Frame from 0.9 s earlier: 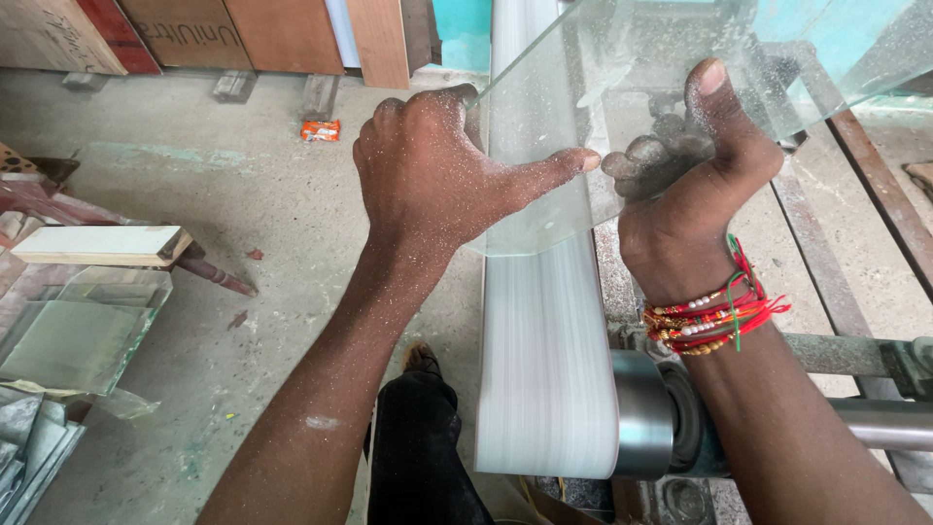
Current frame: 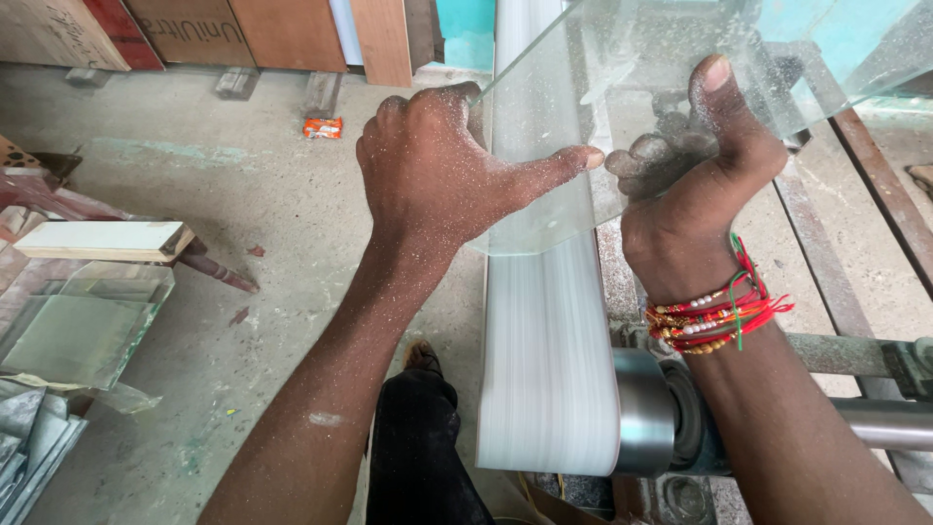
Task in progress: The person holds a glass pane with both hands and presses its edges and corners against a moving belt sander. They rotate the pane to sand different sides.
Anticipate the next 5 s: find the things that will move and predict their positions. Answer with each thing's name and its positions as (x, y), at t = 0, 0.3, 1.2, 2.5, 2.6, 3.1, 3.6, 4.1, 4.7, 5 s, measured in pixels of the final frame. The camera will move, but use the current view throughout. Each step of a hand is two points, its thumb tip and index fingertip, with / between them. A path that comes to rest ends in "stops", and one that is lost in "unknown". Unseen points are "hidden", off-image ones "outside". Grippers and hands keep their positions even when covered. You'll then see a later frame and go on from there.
clear glass pane with cut corners: (732, 35) (732, 32) (735, 28) (791, 14) (790, 14) (789, 15) (785, 9) (783, 10) (775, 9) (770, 10)
left hand: (589, 168)/(476, 148) (587, 167)/(486, 141) (593, 163)/(490, 120) (597, 167)/(503, 127) (597, 168)/(500, 131) (600, 167)/(505, 129) (596, 167)/(506, 127) (597, 165)/(508, 124) (598, 166)/(505, 116) (598, 164)/(503, 112)
right hand: (720, 67)/(688, 75) (718, 66)/(685, 83) (726, 65)/(687, 82) (706, 81)/(674, 99) (704, 81)/(675, 99) (706, 84)/(676, 112) (706, 83)/(675, 105) (704, 82)/(669, 106) stops

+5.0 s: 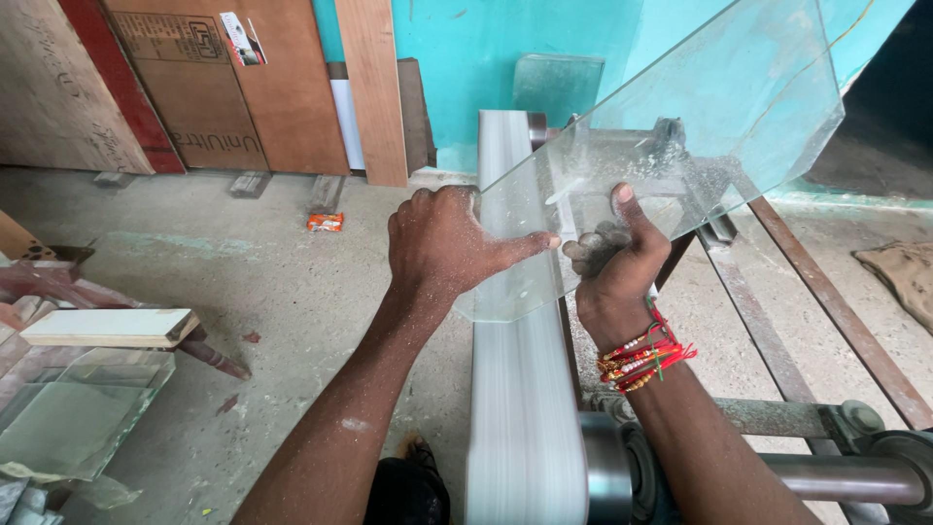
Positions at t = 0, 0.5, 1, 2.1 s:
left hand: (555, 251)/(482, 210) (557, 251)/(480, 216) (559, 254)/(488, 232) (559, 250)/(486, 227)
right hand: (630, 188)/(609, 208) (630, 188)/(612, 214) (629, 193)/(611, 215) (625, 189)/(615, 228)

